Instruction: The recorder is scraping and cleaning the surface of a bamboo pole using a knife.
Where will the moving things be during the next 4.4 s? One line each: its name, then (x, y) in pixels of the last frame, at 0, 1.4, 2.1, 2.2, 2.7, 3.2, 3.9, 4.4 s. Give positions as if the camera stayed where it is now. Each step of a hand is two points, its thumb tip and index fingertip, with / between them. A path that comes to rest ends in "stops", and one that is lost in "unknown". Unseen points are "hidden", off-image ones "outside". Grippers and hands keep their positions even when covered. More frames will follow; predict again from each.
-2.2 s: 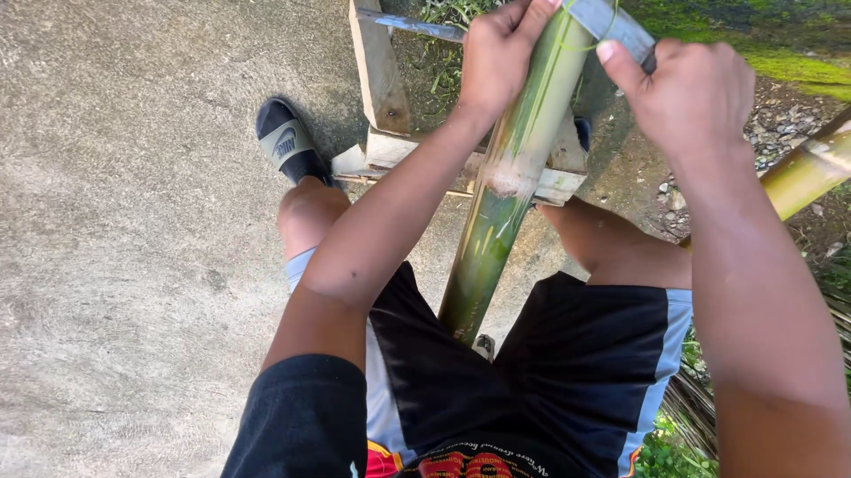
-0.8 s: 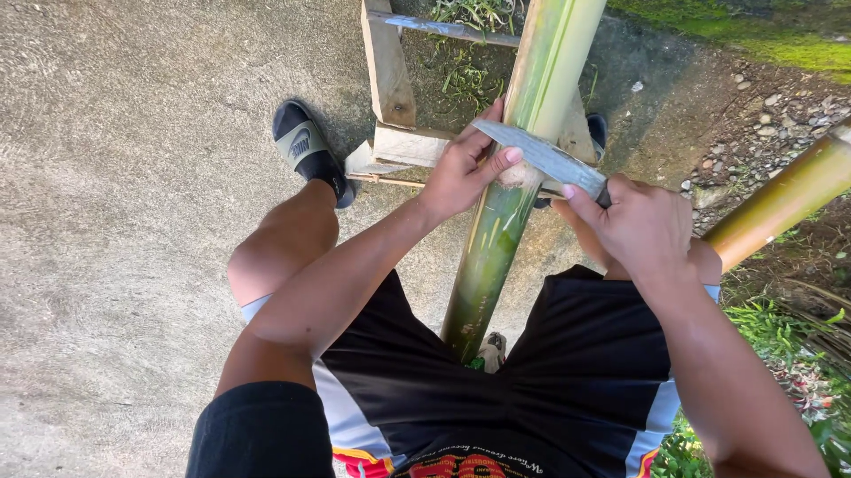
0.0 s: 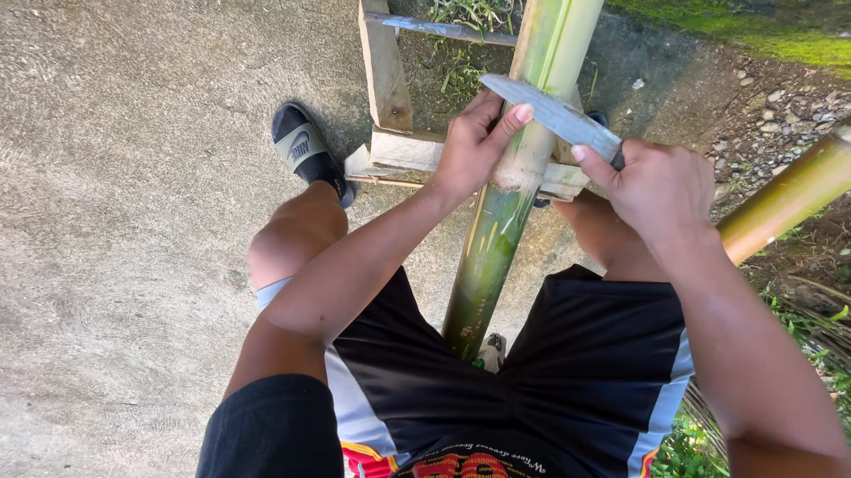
knife with a dark handle: (569, 125) (562, 159) (555, 157) (555, 157) (554, 159) (585, 57) (568, 122) (561, 169)
left hand: (527, 112)/(524, 94) (516, 165)/(501, 120) (513, 144)/(515, 129) (512, 145)/(515, 131) (513, 145)/(511, 128) (536, 34)/(534, 29) (514, 113)/(502, 75) (518, 156)/(510, 119)
right hand: (575, 157)/(630, 175) (567, 191)/(612, 219) (560, 193)/(614, 210) (560, 192)/(613, 211) (560, 190)/(615, 205) (590, 99)/(650, 134) (588, 161)/(617, 185) (567, 201)/(618, 219)

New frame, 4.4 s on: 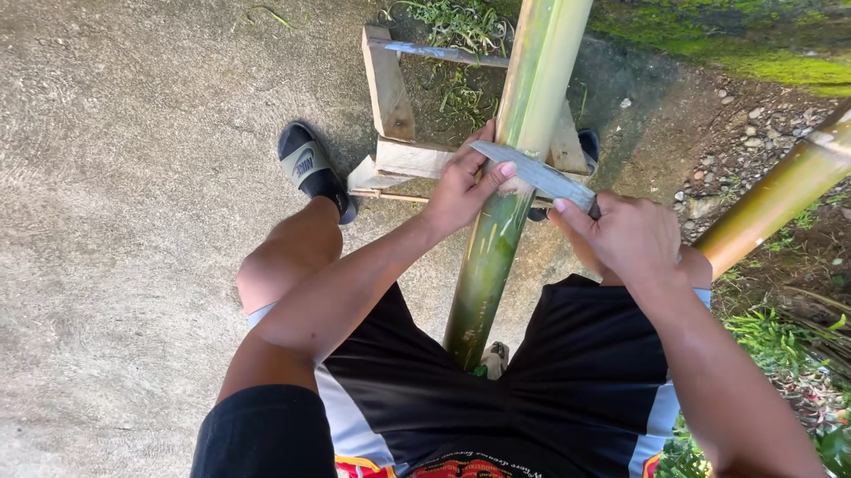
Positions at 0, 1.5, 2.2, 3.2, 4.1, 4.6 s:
knife with a dark handle: (551, 181) (581, 63) (557, 151) (622, 21) (595, 221) (593, 317)
green, partly scraped bamboo pole: (512, 190) (507, 191) (514, 197) (509, 200) (515, 209) (515, 209)
left hand: (510, 168)/(502, 134) (536, 40)/(525, 31) (508, 143)/(493, 109) (530, 40)/(525, 32) (470, 146)/(465, 151) (469, 141)/(466, 137)
right hand: (557, 210)/(606, 227) (594, 106)/(640, 135) (573, 181)/(620, 206) (622, 54)/(657, 96) (611, 206)/(608, 250) (616, 304)/(610, 358)

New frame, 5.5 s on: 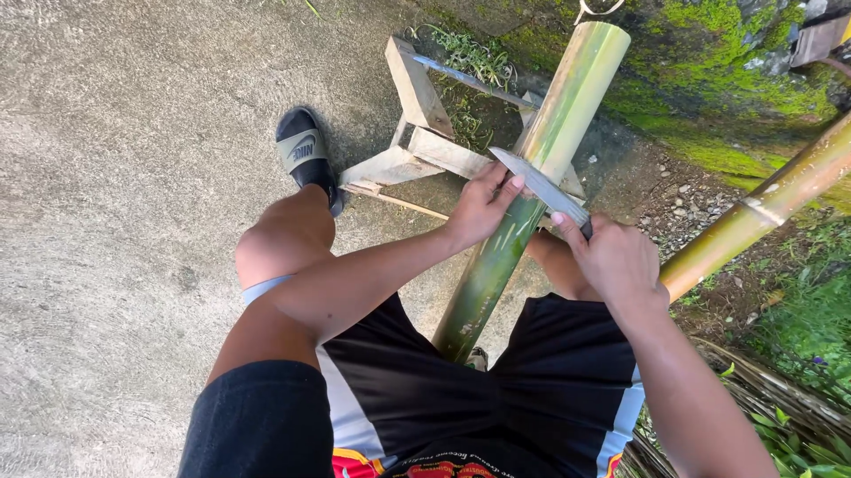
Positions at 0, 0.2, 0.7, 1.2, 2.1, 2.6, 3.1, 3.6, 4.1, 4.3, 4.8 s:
knife with a dark handle: (551, 194) (550, 195) (551, 189) (551, 188) (555, 185) (556, 186) (553, 184) (551, 180) (553, 176) (551, 174) (556, 164)
left hand: (520, 177)/(522, 162) (520, 178)/(525, 169) (522, 173)/(526, 168) (524, 174)/(528, 173) (526, 172)/(531, 169) (526, 172)/(532, 166) (524, 180)/(533, 164) (525, 174)/(532, 168) (528, 169)/(533, 161) (528, 166)/(532, 162) (531, 153)/(536, 149)
right hand: (556, 218)/(591, 237) (554, 219)/(593, 240) (556, 214)/(594, 238) (557, 214)/(593, 239) (561, 212)/(601, 233) (560, 213)/(601, 234) (560, 212)/(599, 235) (558, 210)/(599, 231) (558, 206)/(600, 227) (559, 203)/(600, 224) (562, 190)/(602, 212)

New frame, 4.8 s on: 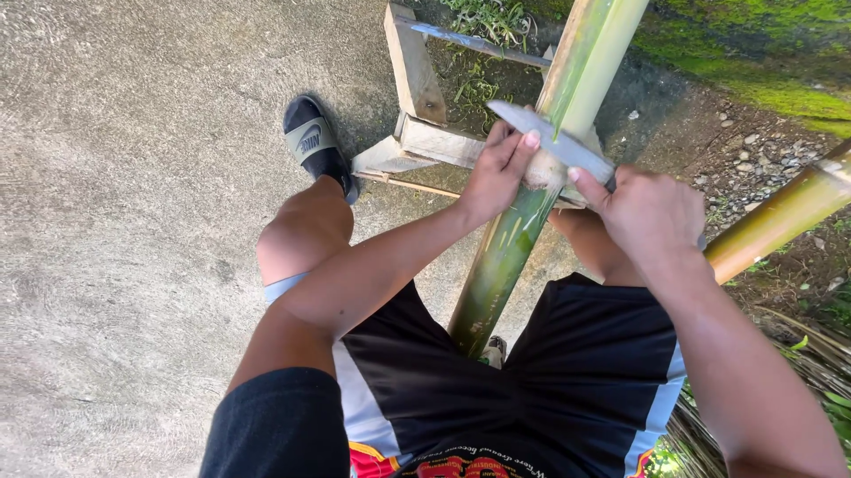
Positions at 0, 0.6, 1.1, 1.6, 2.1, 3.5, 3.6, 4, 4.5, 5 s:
knife with a dark handle: (566, 149) (603, 68) (638, 14) (686, 8) (645, 197) (585, 144) (597, 123) (652, 36) (575, 155) (566, 191)
green, partly scraped bamboo pole: (543, 175) (535, 180) (529, 178) (533, 167) (536, 189) (532, 189) (534, 186) (529, 184) (530, 194) (536, 196)
left hand: (537, 139)/(546, 131) (564, 57)/(575, 61) (580, 4)/(584, 21) outside/(586, 16) (506, 29)/(513, 42) (549, 129)/(551, 113) (558, 108)/(558, 92) (598, 8)/(593, 8) (530, 136)/(528, 106) (529, 175)/(535, 159)
right hand: (573, 178)/(623, 198) (606, 104)/(663, 137) (626, 47)/(690, 74) (663, 41)/(705, 73) (693, 193)/(654, 241) (591, 178)/(643, 203) (601, 161)/(651, 188) (645, 78)/(694, 117) (591, 188)/(621, 224) (571, 224)/(622, 243)

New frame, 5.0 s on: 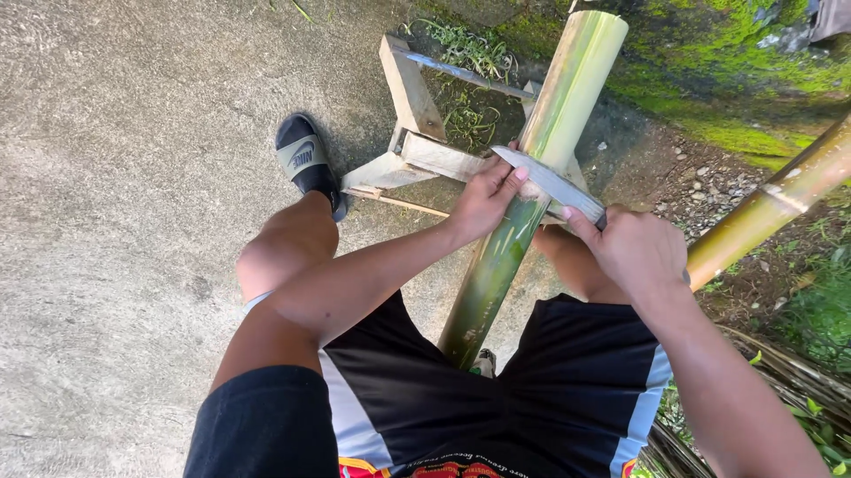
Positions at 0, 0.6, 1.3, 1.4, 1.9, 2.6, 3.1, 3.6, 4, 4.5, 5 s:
knife with a dark handle: (561, 187) (561, 187) (581, 129) (586, 122) (606, 63) (649, 146) (625, 222) (583, 187) (558, 188) (551, 180) (551, 169)
green, partly scraped bamboo pole: (532, 194) (532, 195) (527, 188) (527, 189) (520, 186) (517, 198) (521, 208) (528, 203) stops
left hand: (525, 174)/(529, 161) (526, 174)/(531, 160) (539, 113)/(550, 118) (543, 102)/(554, 108) (561, 44)/(571, 48) (530, 57)/(552, 78) (548, 120)/(536, 88) (464, 136)/(450, 118) (526, 172)/(523, 163) (523, 167)/(524, 154) (522, 164)/(523, 164)
right hand: (567, 217)/(612, 236) (567, 216)/(618, 236) (581, 158)/(631, 185) (585, 148)/(637, 178) (607, 97)/(658, 131) (660, 130)/(641, 190) (652, 218)/(611, 265) (594, 224)/(619, 254) (564, 216)/(611, 233) (557, 209)/(607, 227) (557, 201)/(607, 220)

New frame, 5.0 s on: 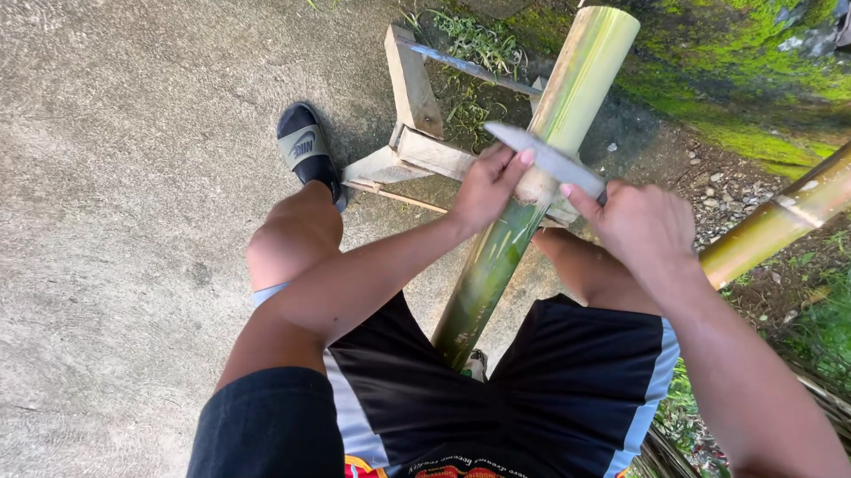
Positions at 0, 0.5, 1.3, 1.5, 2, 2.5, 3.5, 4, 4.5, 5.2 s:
knife with a dark handle: (558, 165) (561, 153) (571, 140) (577, 121) (575, 123) (580, 114) (583, 92) (581, 92) (598, 60) (584, 86)
green, partly scraped bamboo pole: (532, 193) (528, 194) (530, 193) (526, 195) (527, 194) (528, 194) (518, 189) stops
left hand: (530, 158)/(530, 159) (532, 138)/(531, 151) (543, 129)/(541, 131) (545, 116)/(543, 112) (543, 117)/(540, 120) (551, 108)/(547, 107) (549, 81)/(543, 81) (548, 84)/(544, 84) (561, 53)/(547, 55) (556, 66)/(537, 69)
right hand: (564, 197)/(613, 219) (567, 177)/(620, 202) (575, 171)/(623, 195) (580, 154)/(629, 181) (575, 159)/(625, 188) (584, 150)/(633, 179) (590, 120)/(641, 146) (587, 121)/(642, 148) (602, 99)/(652, 128) (597, 115)/(650, 141)

